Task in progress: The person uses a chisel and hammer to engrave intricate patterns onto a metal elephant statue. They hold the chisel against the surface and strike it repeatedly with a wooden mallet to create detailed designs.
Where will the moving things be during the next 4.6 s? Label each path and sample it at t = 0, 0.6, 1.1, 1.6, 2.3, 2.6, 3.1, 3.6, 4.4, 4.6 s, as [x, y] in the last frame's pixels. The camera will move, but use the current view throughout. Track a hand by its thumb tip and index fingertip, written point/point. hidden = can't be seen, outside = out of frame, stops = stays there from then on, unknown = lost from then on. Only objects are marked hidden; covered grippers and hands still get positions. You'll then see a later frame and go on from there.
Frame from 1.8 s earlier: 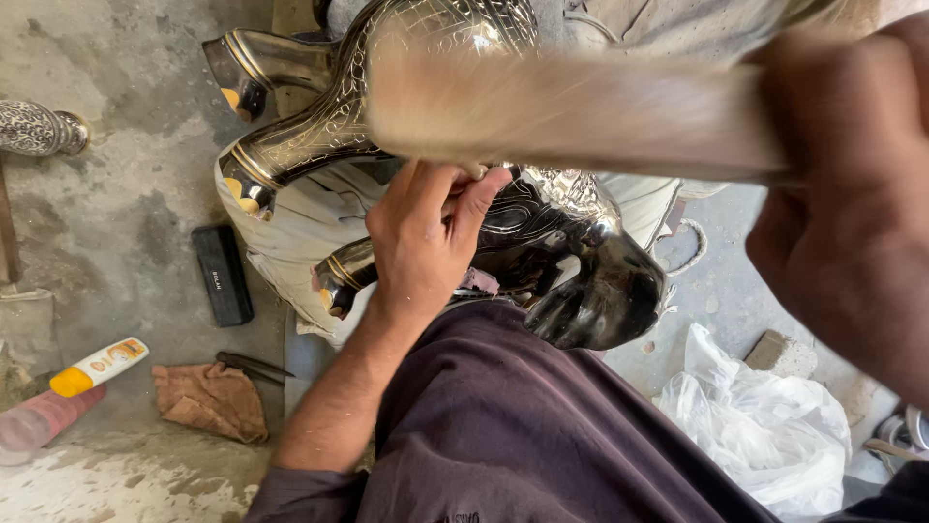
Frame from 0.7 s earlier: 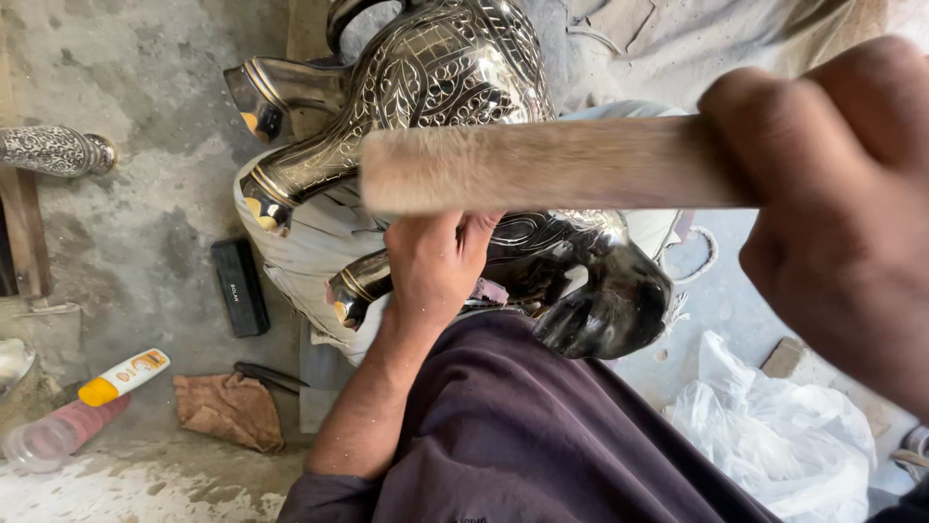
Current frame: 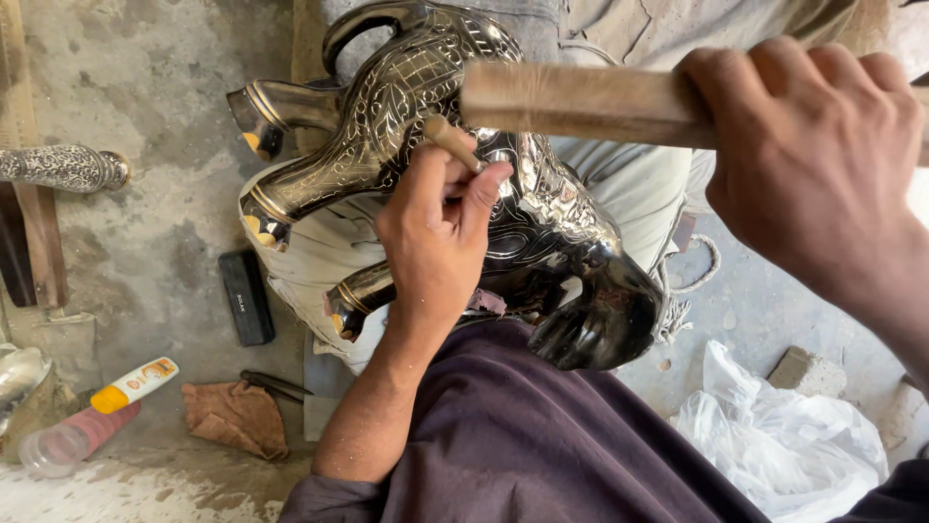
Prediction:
wooden mallet stick: [682, 109] [670, 56] [612, 135] [598, 126] [780, 154] [691, 235] [747, 169] [674, 145] [672, 93] [676, 88]
small engraving chisel: [462, 150] [491, 147] hidden hidden [594, 163] [612, 199] [604, 166] [487, 131] [472, 180] [483, 191]
left hand: [502, 167]/[478, 154] [518, 173]/[492, 165] [484, 196]/[462, 195] [491, 194]/[470, 196] [552, 166]/[575, 153] [578, 187]/[599, 183] [567, 179]/[595, 154] [523, 158]/[493, 152] [518, 186]/[491, 190] [521, 191]/[501, 184]
right hand: [731, 101]/[717, 69] [745, 72]/outside [704, 123]/[674, 89] [699, 104]/[656, 52] [700, 210]/[741, 187] [674, 242]/[704, 228] [681, 229]/[717, 198] [707, 150]/[700, 135] [734, 98]/[716, 78] [732, 85]/[722, 77]

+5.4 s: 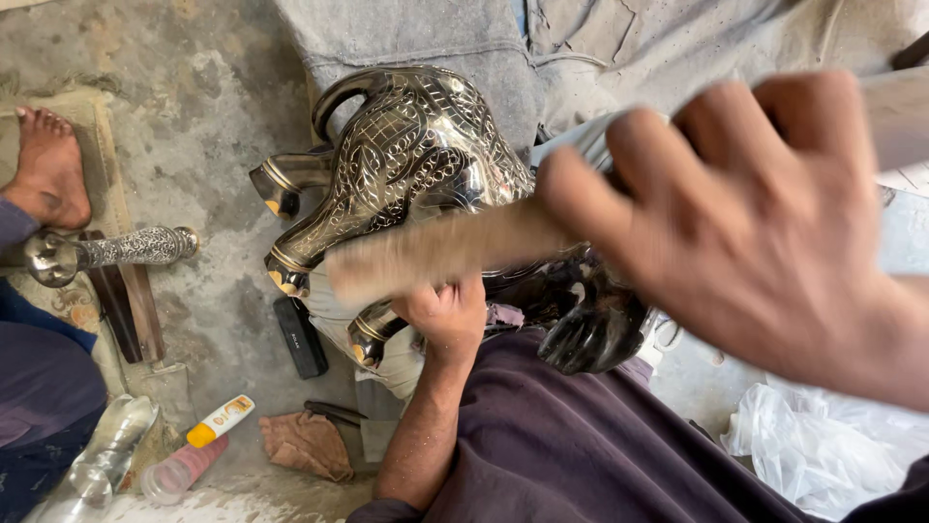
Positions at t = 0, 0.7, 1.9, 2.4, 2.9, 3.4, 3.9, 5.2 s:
wooden mallet stick: [559, 215] [580, 193] [665, 230] [752, 174] [673, 180] [711, 218] [711, 246] [759, 241]
small engraving chisel: hidden hidden [561, 186] [573, 192] [520, 194] [575, 209] [591, 227] [597, 227]
left hand: [468, 240]/[447, 234] [474, 240]/[458, 234] [540, 210]/[558, 181] [533, 197]/[550, 184] [532, 224]/[525, 177] [542, 214]/[561, 204] [559, 216]/[574, 211] [572, 215]/[587, 210]
right hand: [582, 189]/[599, 148] [612, 159]/[626, 135] [685, 245]/[682, 218] [694, 214]/[728, 188] [700, 175]/[687, 165] [696, 229]/[718, 221] [694, 238]/[712, 241] [673, 270]/[685, 265]

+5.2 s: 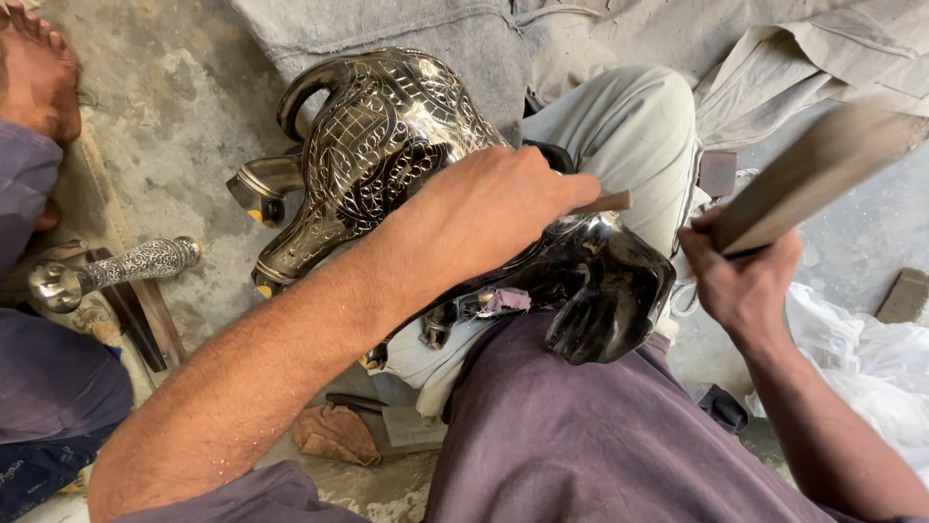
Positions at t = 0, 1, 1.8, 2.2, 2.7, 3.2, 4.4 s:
wooden mallet stick: [784, 196] [717, 67] [564, 274] [655, 130] [622, 117] [707, 115] [698, 84]
small engraving chisel: [588, 206] [463, 203] [433, 263] [431, 231] [456, 218] [481, 204] [458, 245]
left hand: [559, 196]/[576, 188] [484, 221]/[466, 176] [464, 252]/[449, 253] [471, 230]/[447, 225] [474, 222]/[450, 219] [501, 222]/[493, 174] [489, 236]/[468, 238]
right hand: [687, 236]/[701, 229] [668, 142]/[680, 113] [606, 228]/[587, 177] [690, 108]/[675, 89] [685, 114]/[656, 67] [732, 133]/[733, 81] [686, 151]/[703, 102]

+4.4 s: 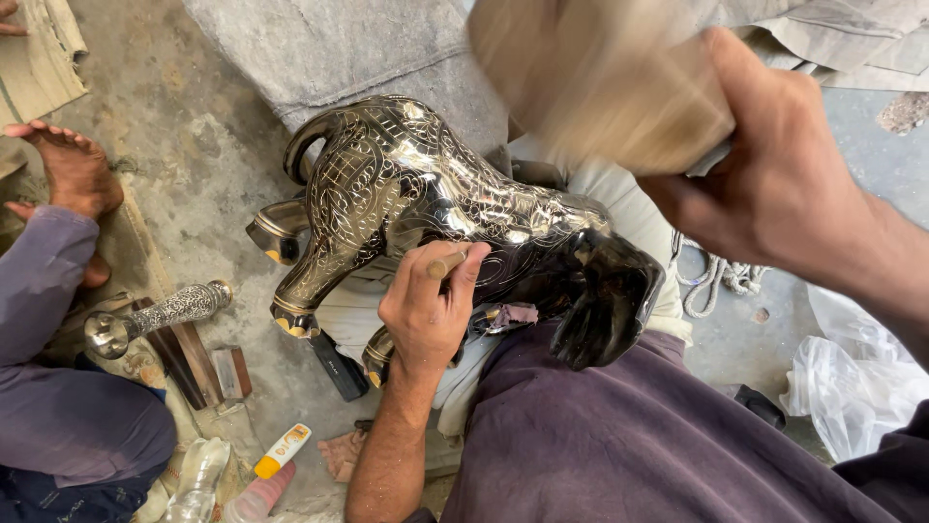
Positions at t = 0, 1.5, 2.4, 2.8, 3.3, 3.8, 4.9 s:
wooden mallet stick: [646, 94] [684, 167] [575, 262] [639, 160] [628, 132] [708, 115] [648, 129]
small engraving chisel: [451, 261] [499, 218] [470, 243] [459, 253] [461, 258] [515, 208] [474, 242]
left hand: [481, 251]/[459, 254] [495, 244]/[490, 209] [493, 268]/[472, 245] [485, 254]/[463, 255] [492, 247]/[466, 252] [507, 237]/[510, 203] [486, 254]/[466, 226]
right hand: [644, 157]/[653, 110] [693, 164]/[694, 150] [610, 213]/[611, 140] [702, 146]/[695, 121] [647, 94]/[632, 91] [701, 134]/[712, 111] [656, 99]/[660, 100]

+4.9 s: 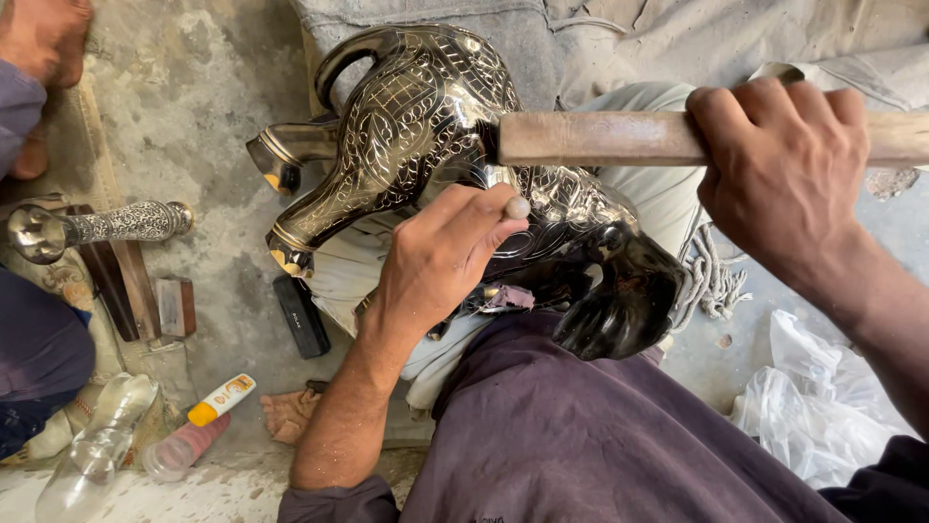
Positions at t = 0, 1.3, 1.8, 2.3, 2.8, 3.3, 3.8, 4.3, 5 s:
wooden mallet stick: [697, 138] [613, 295] [726, 159] [663, 127] [511, 250] [669, 149] [711, 98] [760, 127] [704, 140]
small engraving chisel: [514, 212] [461, 256] [447, 255] [432, 253] [469, 235] [508, 215] [551, 193] [551, 196] [477, 220]
left hand: [521, 227]/[513, 192] [504, 230]/[468, 235] [513, 229]/[508, 193] [473, 235]/[444, 239] [484, 249]/[470, 252] [498, 217]/[476, 186] [523, 222]/[546, 182] [529, 226]/[546, 188] [496, 231]/[512, 189]
right hand: [714, 110]/[716, 113] [622, 217]/[628, 192] [764, 177]/[770, 132] [671, 96]/[685, 101] [505, 191]/[534, 179] [728, 144]/[716, 105] [703, 143]/[726, 106] [736, 129]/[753, 124] [731, 112]/[750, 107]

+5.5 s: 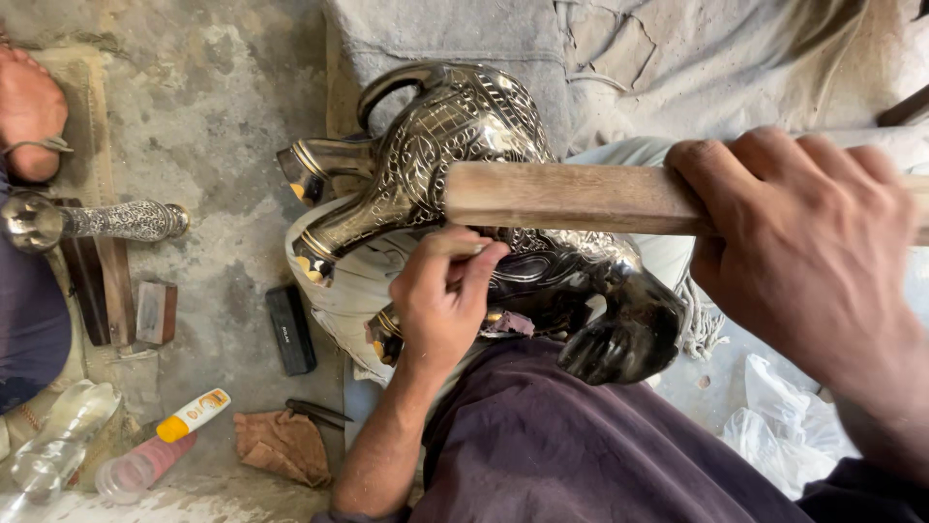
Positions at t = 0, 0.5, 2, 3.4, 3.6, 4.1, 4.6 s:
wooden mallet stick: [679, 200] [752, 252] [678, 101] [811, 264] [775, 292] [828, 284] [830, 290]
small engraving chisel: [462, 248] [408, 198] [502, 166] [610, 208] [624, 235] [630, 236] [629, 242]
left hand: [496, 253]/[477, 248] [442, 214]/[416, 196] [530, 185]/[505, 179] [571, 214]/[620, 194] [567, 222]/[630, 221] [576, 233]/[636, 226] [580, 237]/[641, 227]
right hand: [712, 201]/[705, 160] [709, 289]/[741, 284] [715, 125]/[719, 73] [746, 289]/[781, 270] [736, 295]/[773, 278] [746, 280]/[772, 274] [758, 258]/[809, 254]

